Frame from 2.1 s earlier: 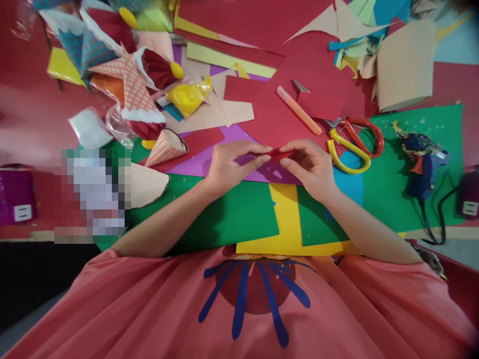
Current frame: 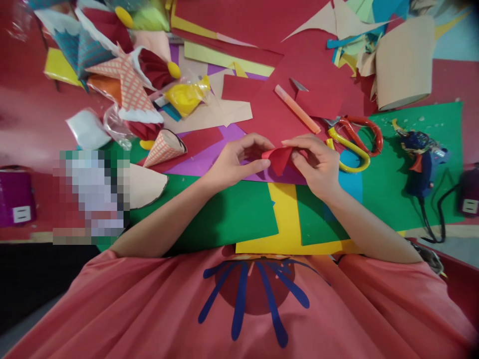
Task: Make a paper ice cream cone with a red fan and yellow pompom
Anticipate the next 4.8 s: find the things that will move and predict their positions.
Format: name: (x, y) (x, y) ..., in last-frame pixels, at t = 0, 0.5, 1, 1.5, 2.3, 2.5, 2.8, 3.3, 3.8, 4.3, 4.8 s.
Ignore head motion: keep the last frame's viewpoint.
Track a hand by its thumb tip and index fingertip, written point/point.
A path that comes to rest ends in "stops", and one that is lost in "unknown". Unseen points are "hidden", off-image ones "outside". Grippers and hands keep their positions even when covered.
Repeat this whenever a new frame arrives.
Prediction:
red folded paper fan: (279, 160) (279, 166) (282, 155) (278, 160) (274, 156) (273, 156) (273, 156) (275, 160) (273, 163) (274, 163) (271, 168)
left hand: (276, 164)/(273, 153) (276, 163)/(268, 161) (269, 162)/(265, 132) (280, 187)/(285, 141) (275, 176)/(277, 127) (273, 166)/(277, 134) (277, 161)/(276, 145) (274, 162)/(268, 158) (269, 159)/(267, 158) (274, 164)/(267, 160) (271, 161)/(270, 160)
right hand: (292, 151)/(279, 146) (287, 156)/(280, 152) (293, 147)/(289, 141) (285, 152)/(291, 151) (285, 153)/(292, 152) (286, 156)/(292, 153) (283, 159)/(288, 157) (282, 155)/(287, 152) (270, 172)/(276, 157) (274, 167)/(274, 159) (281, 165)/(277, 164)

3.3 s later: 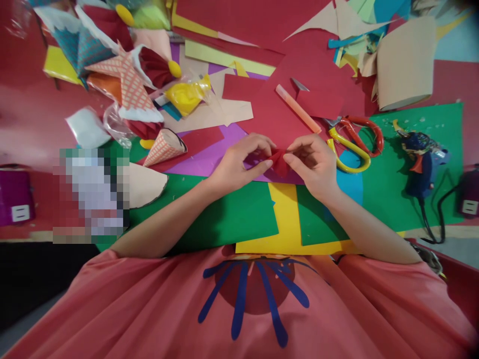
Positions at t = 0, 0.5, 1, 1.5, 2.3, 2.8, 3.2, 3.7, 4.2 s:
red folded paper fan: (276, 160) (274, 163) (275, 163) (272, 168) (273, 185) (272, 171) (273, 173) (273, 169) (277, 172)
left hand: (275, 162)/(269, 158) (270, 159)/(268, 158) (275, 164)/(268, 160) (272, 161)/(270, 159) (275, 178)/(276, 174) (272, 162)/(271, 159) stops
right hand: (283, 155)/(288, 152) (271, 171)/(277, 157) (275, 167)/(275, 159) (281, 165)/(278, 164) (277, 174)/(279, 170) (277, 173)/(281, 158) (274, 185)/(272, 156) (281, 170)/(277, 164) (283, 167)/(276, 166)

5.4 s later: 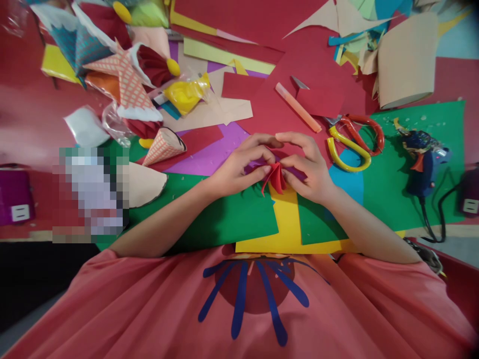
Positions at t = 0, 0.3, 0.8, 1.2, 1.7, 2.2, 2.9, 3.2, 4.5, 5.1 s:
red folded paper fan: (275, 178) (276, 178) (274, 172) (278, 171) (277, 173) (275, 179) (286, 146) stops
orange checkered paper cone: (165, 146) (165, 146) (165, 146) (165, 146) (165, 146) (165, 146) (165, 146) (165, 146) (254, 146) (259, 147)
blue hot glue gun: (424, 159) (424, 159) (424, 159) (424, 159) (424, 159) (424, 159) (424, 159) (424, 159) (456, 139) (340, 143)
left hand: (274, 170)/(272, 169) (276, 169)/(272, 171) (274, 162)/(271, 166) (281, 178)/(274, 167) (277, 172)/(273, 169) (277, 167)/(271, 172) (204, 139)/(200, 113) (171, 166)/(143, 138) (263, 167)/(259, 141) (265, 166)/(264, 140)
right hand: (280, 172)/(276, 172) (280, 172)/(272, 171) (279, 177)/(271, 165) (281, 167)/(276, 168) (280, 167)/(278, 169) (277, 173)/(273, 173) (296, 142)/(296, 140) (333, 130)/(330, 129) (415, 151)/(414, 154) (311, 156)/(316, 165)

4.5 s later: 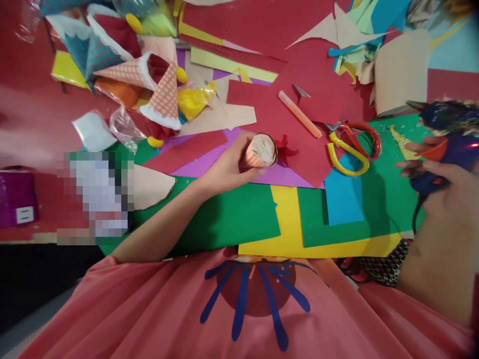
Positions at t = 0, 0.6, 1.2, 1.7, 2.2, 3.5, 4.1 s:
orange checkered paper cone: (260, 152) (264, 153) (270, 155) (273, 155) (274, 156) (273, 155) (270, 154)
blue hot glue gun: (448, 148) (341, 150) (334, 155) stops
left hand: (266, 171)/(263, 145) (269, 170)/(267, 145) (270, 166)/(271, 149) (267, 163)/(266, 149) (264, 154)/(270, 154) (265, 155)/(272, 151) (268, 163)/(269, 150)
right hand: (410, 157)/(410, 160) (313, 161)/(318, 169) (308, 165)/(319, 176) (305, 166)/(322, 178) (306, 165)/(319, 176) (305, 166)/(323, 182) (305, 168)/(315, 175)

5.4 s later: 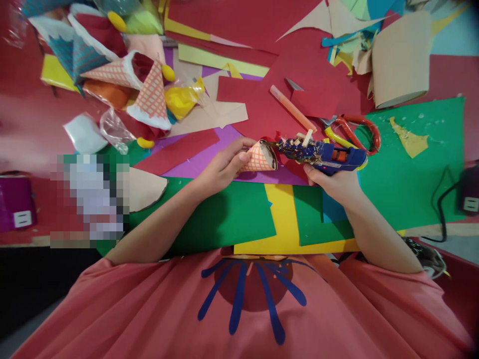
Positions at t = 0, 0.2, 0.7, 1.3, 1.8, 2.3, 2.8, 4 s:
orange checkered paper cone: (259, 158) (259, 157) (257, 157) (259, 155) (257, 153) (257, 154) (257, 159) (253, 147)
left hand: (251, 150)/(258, 154) (250, 150)/(258, 155) (261, 170)/(253, 155) (253, 156)/(257, 163) (254, 161)/(258, 152) (249, 153)/(260, 161) (246, 157)/(256, 158) (250, 161)/(250, 144)

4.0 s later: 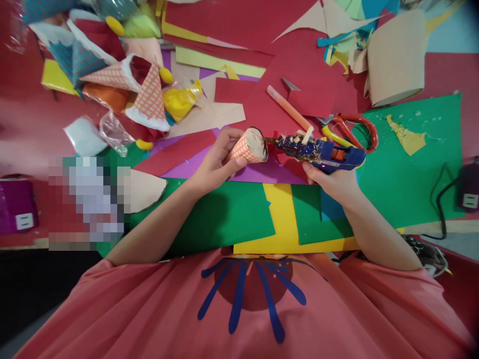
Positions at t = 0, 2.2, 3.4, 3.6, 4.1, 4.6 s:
orange checkered paper cone: (250, 147) (232, 131) (238, 139) (240, 139) (246, 146) (248, 150)
blue hot glue gun: (323, 153) (418, 157) (408, 154) stops
left hand: (248, 160)/(248, 144) (240, 147)/(227, 126) (241, 153)/(236, 131) (241, 154)/(237, 129) (241, 159)/(242, 137) (243, 162)/(245, 139)
right hand: (294, 163)/(312, 174) (424, 143)/(434, 162) (283, 150)/(288, 132) (269, 160)/(285, 134) (282, 151)/(286, 145) (279, 157)/(287, 151)

